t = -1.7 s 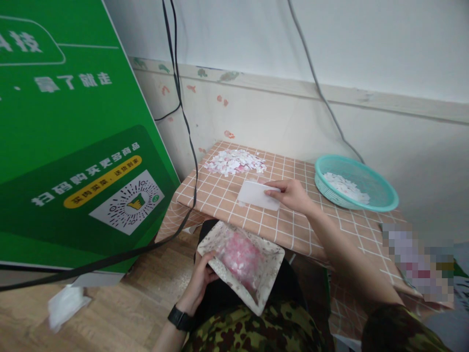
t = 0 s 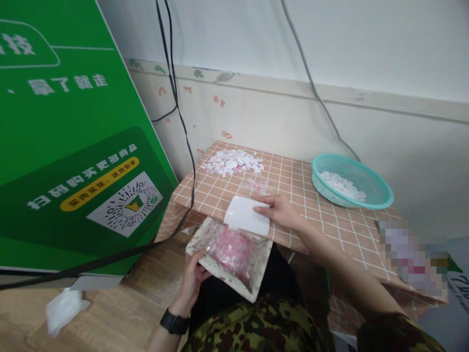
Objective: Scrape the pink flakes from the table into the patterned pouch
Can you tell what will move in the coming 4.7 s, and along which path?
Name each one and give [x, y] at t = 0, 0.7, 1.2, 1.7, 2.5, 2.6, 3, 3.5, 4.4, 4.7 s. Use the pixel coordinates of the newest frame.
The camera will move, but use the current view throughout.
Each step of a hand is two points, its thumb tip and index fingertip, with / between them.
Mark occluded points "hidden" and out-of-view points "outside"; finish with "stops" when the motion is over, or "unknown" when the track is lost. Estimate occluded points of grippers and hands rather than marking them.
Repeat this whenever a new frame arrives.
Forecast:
white plastic scraper: [247, 216] [288, 197] [283, 199] [265, 220] [274, 184] [278, 184] [276, 183] [278, 182] [287, 188] [287, 192]
left hand: [204, 248]/[203, 242] [214, 249]/[207, 246] [215, 248]/[209, 245] [213, 250]/[209, 245] [211, 249]/[210, 245] stops
right hand: [254, 209]/[249, 207] [299, 192]/[295, 189] [292, 192]/[288, 189] [275, 208]/[269, 206] [283, 175]/[279, 173] [285, 175]/[282, 173] [287, 174]/[282, 172] [289, 174]/[285, 170] [293, 179]/[289, 180] [293, 182]/[288, 182]

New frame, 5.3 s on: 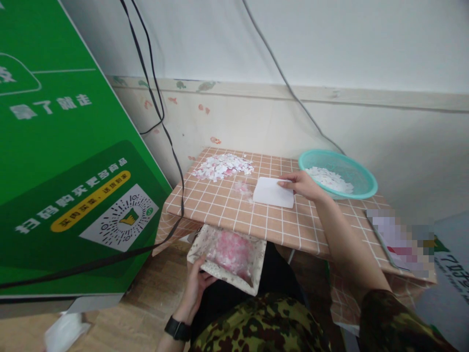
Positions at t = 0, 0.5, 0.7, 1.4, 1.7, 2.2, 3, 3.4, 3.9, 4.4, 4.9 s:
white plastic scraper: [274, 193] [275, 195] [278, 201] [283, 197] [273, 195] [266, 194] [266, 197] [272, 199] [269, 200] [273, 202] [270, 210]
right hand: [279, 183]/[276, 183] [279, 187]/[275, 185] [285, 192]/[282, 190] [294, 191]/[291, 187] [282, 191]/[278, 186] [276, 188]/[271, 185] [273, 189]/[268, 186] [279, 191]/[273, 189] [277, 192]/[273, 188] [280, 194]/[276, 192] [279, 201]/[277, 199]

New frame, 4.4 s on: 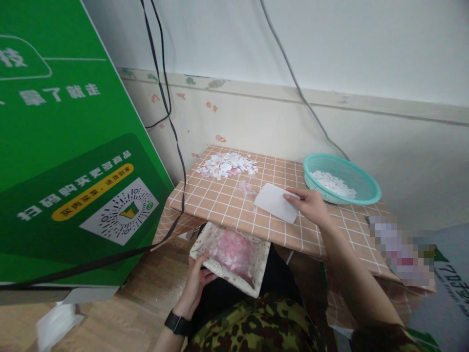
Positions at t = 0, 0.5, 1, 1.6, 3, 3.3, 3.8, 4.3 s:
white plastic scraper: [277, 202] [274, 210] [260, 216] [275, 196] [266, 189] [274, 193] stops
right hand: [285, 195]/[281, 193] [284, 202]/[281, 200] [269, 208]/[265, 205] [285, 188]/[282, 185] [273, 179]/[268, 178] [276, 182]/[272, 181] stops

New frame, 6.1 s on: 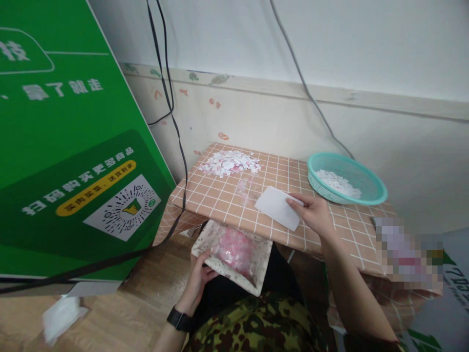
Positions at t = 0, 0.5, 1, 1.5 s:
white plastic scraper: [278, 208] [275, 199] [271, 203] [266, 201]
right hand: [289, 199]/[287, 196] [286, 192]/[283, 189] [281, 194]/[278, 191] [276, 194]/[272, 191]

